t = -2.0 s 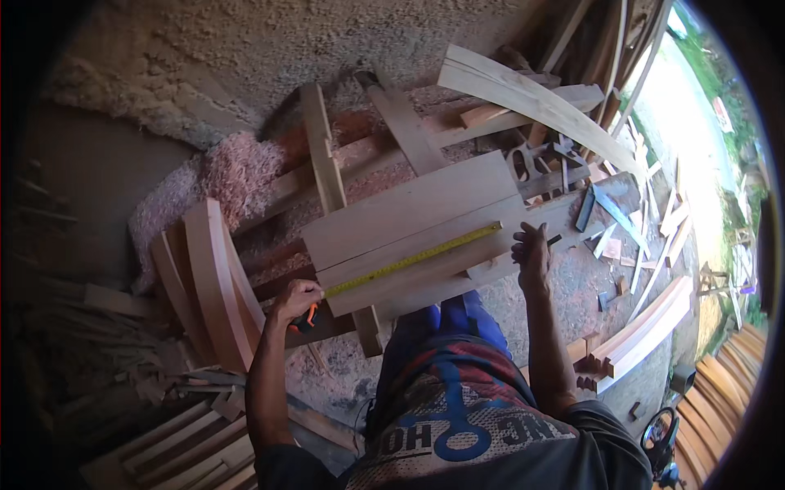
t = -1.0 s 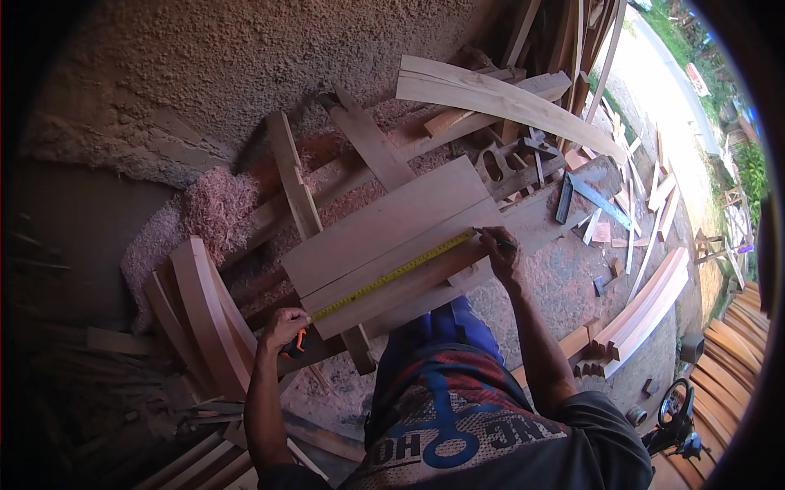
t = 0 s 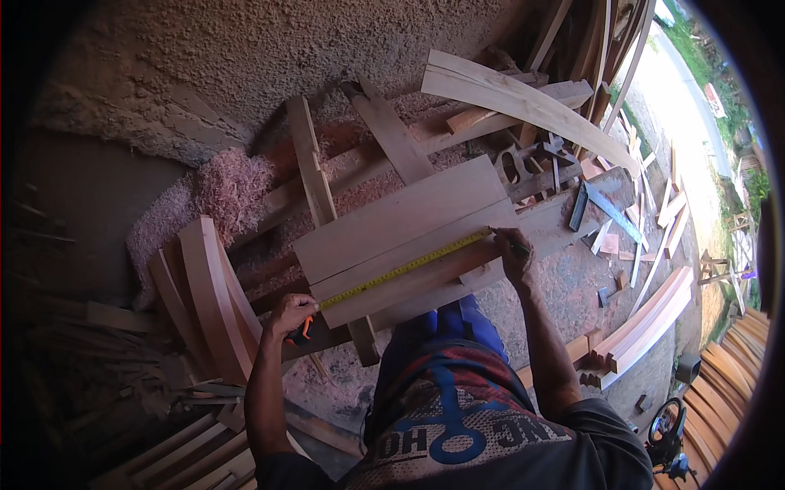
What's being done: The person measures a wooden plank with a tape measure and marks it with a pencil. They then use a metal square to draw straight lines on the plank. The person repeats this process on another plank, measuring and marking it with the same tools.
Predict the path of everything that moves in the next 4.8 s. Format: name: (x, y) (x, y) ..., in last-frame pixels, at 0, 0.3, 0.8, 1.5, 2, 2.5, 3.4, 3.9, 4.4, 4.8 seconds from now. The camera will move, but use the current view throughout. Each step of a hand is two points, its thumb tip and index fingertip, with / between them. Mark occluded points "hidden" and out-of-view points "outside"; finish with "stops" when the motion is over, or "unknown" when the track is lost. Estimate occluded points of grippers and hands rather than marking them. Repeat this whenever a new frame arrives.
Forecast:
green pencil: (515, 245) (523, 238) (405, 268) (497, 237) (427, 252) (369, 272) stops
left hand: (314, 308)/(314, 311) (316, 309)/(316, 311) (321, 305)/(320, 308) (319, 305)/(319, 307) (319, 304)/(320, 306) (323, 302)/(324, 302) stops
right hand: (499, 236)/(497, 232) (512, 229)/(509, 225) (387, 273)/(383, 268) (483, 233)/(475, 221) (420, 233)/(408, 252) (352, 282)/(354, 281) (354, 283)/(356, 280) (353, 285)/(356, 280) (356, 278)/(358, 275) (358, 281)/(360, 277)

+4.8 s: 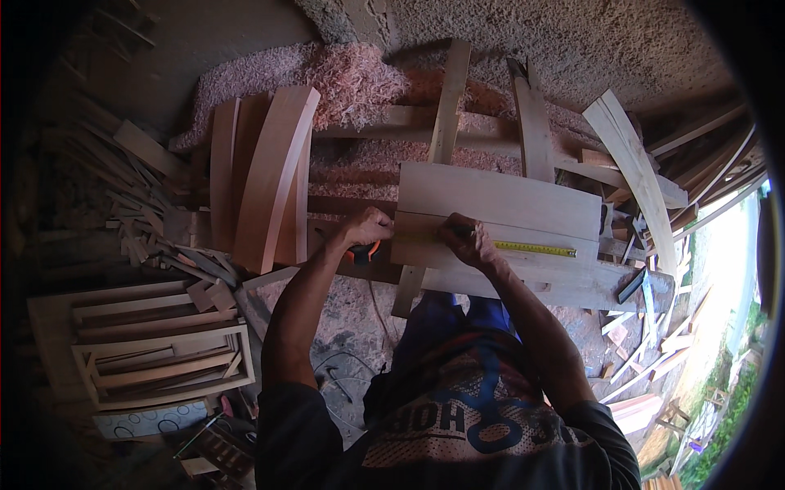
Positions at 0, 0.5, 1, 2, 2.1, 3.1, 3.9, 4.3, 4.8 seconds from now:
orange and black tape measure: (363, 252) (363, 252) (363, 252) (381, 267) (399, 270) (461, 268) (460, 272) stops
green pencil: (459, 229) (459, 228) (459, 227) (544, 261) (564, 262) (599, 264) (610, 259) (594, 252) (592, 254)
left hand: (390, 235)/(388, 233) (389, 234)/(385, 234) (391, 234)/(389, 232) (417, 248)/(406, 250) (438, 250)/(422, 251) (493, 245)/(475, 245) stops
right hand: (442, 233)/(444, 231) (443, 232)/(444, 230) (443, 232)/(444, 231) (536, 281)/(536, 270) (556, 279)/(557, 269) (591, 260)/(591, 255) (603, 248)/(601, 242) (588, 246)/(572, 247) (582, 250)/(571, 249)

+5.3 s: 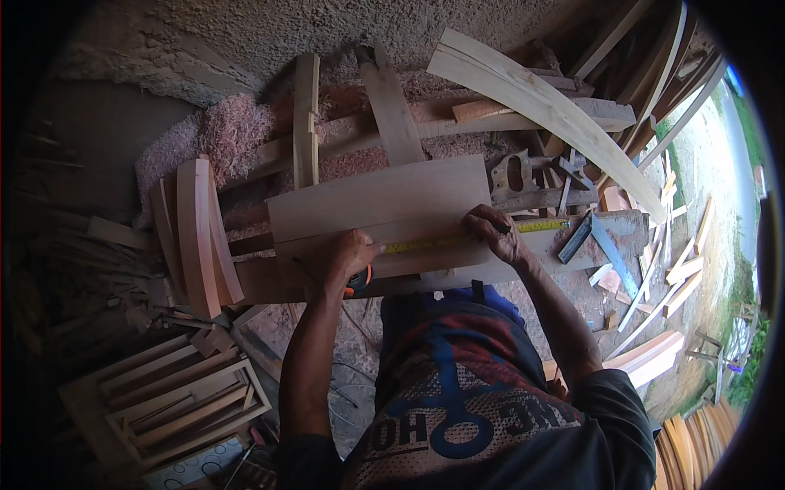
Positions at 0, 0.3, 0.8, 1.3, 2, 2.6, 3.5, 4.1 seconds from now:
orange and black tape measure: (358, 281) (359, 279) (359, 280) (360, 280) (359, 280) (369, 282) (374, 278) (375, 279)
green pencil: (493, 222) (488, 227) (487, 226) (486, 226) (486, 228) (518, 220) (511, 218) (512, 225)
left hand: (383, 248)/(368, 249) (385, 247)/(369, 250) (387, 246)/(369, 251) (385, 247)/(369, 251) (385, 247)/(369, 248) (397, 248)/(377, 254) (401, 244)/(387, 247) (402, 244)/(387, 248)
right hand: (473, 222)/(466, 224) (470, 231)/(468, 228) (470, 230)/(473, 230) (469, 229)/(473, 230) (470, 227)/(470, 226) (513, 236)/(513, 234) (514, 215)/(512, 208) (494, 230)/(496, 227)

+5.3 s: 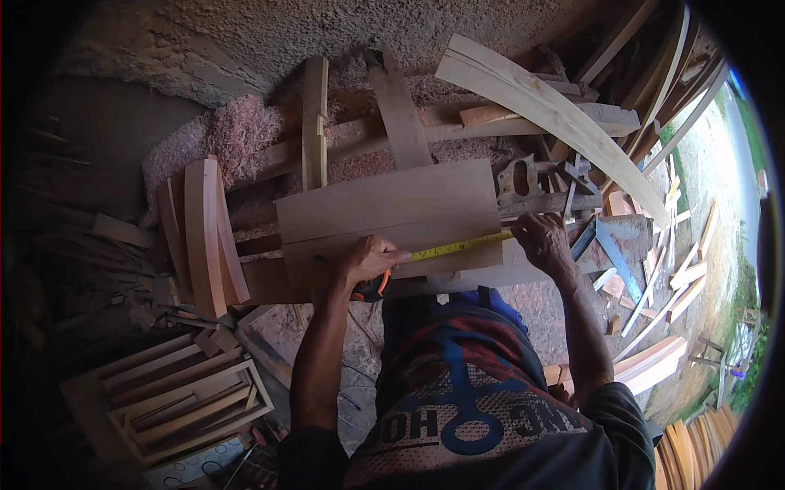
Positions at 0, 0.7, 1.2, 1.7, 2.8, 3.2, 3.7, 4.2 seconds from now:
orange and black tape measure: (372, 287) (275, 296) (276, 292) stops
green pencil: (516, 223) (410, 245) (405, 249) (398, 250) (389, 248) (345, 251) (341, 251) (344, 245)
left hand: (409, 255)/(389, 266) (296, 267)/(288, 273) (297, 265)/(300, 264) (294, 269)/(302, 267) (297, 266)/(304, 264) stops
right hand: (518, 230)/(524, 225) (406, 248)/(402, 243) (402, 249)/(397, 243) (398, 254)/(392, 246) (384, 247)/(382, 242) (335, 249)/(335, 244) (319, 248)/(318, 250) (323, 245)/(325, 243)

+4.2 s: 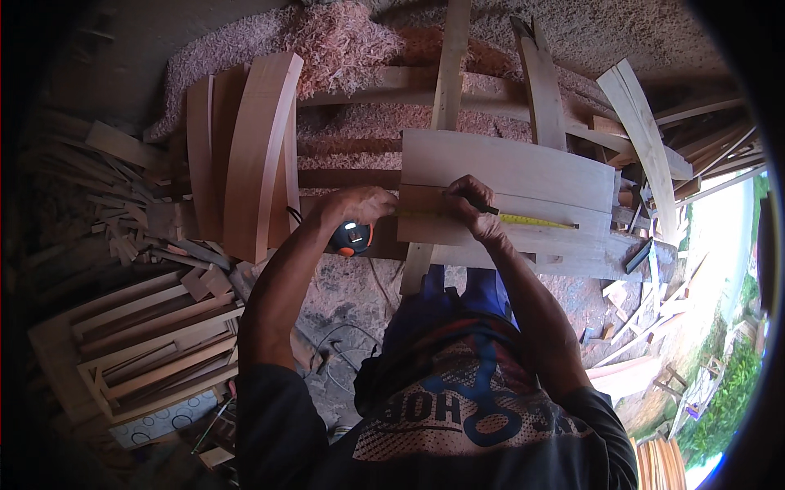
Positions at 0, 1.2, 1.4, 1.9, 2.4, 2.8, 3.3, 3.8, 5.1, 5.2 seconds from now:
orange and black tape measure: (351, 236) (351, 235) (352, 235) (352, 235) (398, 276) (364, 261) (342, 261) (350, 257) (352, 235) (360, 230)
green pencil: (476, 202) (449, 209) (449, 207) (450, 207) (483, 235) (382, 252) (354, 259) (357, 257) (601, 223) (600, 227)
flat pale wooden plank: (509, 224) (509, 224) (509, 224) (509, 224) (509, 224) (509, 224) (509, 224) (509, 224) (521, 222) (526, 220)
left hand: (390, 209)/(395, 209) (392, 208)/(398, 209) (393, 209)/(398, 209) (393, 208)/(397, 209) (401, 220)/(410, 230) (344, 233)/(358, 228) (304, 273)/(326, 240) (341, 260)/(343, 235) (387, 183)/(383, 178) (395, 180)/(387, 176)
right hand: (451, 197)/(449, 194) (427, 211)/(426, 205) (427, 210)/(427, 205) (428, 208)/(427, 204) (467, 225)/(460, 212) (369, 268)/(373, 264) (337, 284)/(344, 257) (344, 279)/(349, 249) (593, 218)/(589, 204) (595, 219)/(590, 209)

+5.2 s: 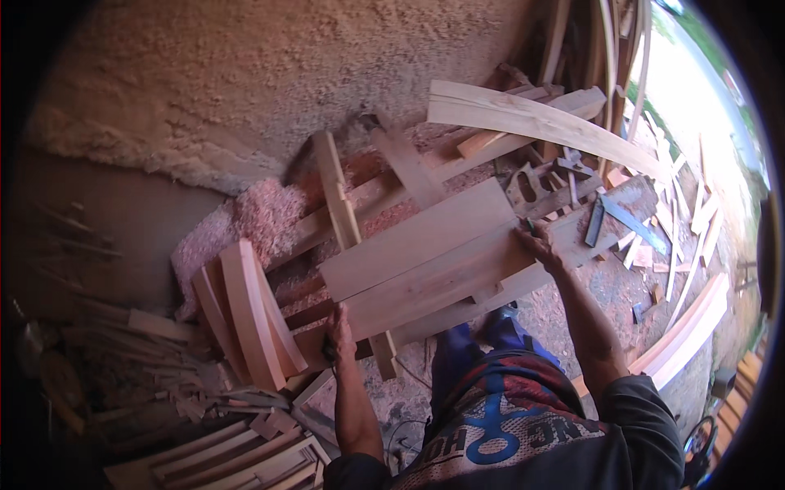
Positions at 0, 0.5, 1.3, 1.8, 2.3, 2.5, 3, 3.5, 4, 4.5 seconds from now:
green pencil: (531, 228) (516, 227) (514, 220) (568, 204) (596, 212) (630, 235) (638, 300) (504, 307) (502, 292) (502, 292)
metal try square: (619, 219) (619, 219) (619, 219) (619, 219) (617, 219) (631, 232) (594, 227) (464, 256) (464, 243) (464, 243)
left hand: (341, 303)/(341, 301) (329, 311)/(330, 309) (332, 306)/(329, 309) (338, 292)/(313, 288) (445, 244)/(408, 223) (447, 243)/(409, 221) (437, 239)/(407, 220) (438, 242)/(410, 224) (478, 267)/(438, 227) (480, 271)/(440, 228)
right hand: (518, 227)/(514, 221) (503, 232)/(496, 222) (500, 220)/(497, 220) (557, 201)/(569, 203) (582, 212)/(588, 217) (623, 227)/(619, 229) (629, 291)/(636, 282) (486, 302)/(486, 301) (479, 294)/(479, 298) (478, 293)/(479, 301)

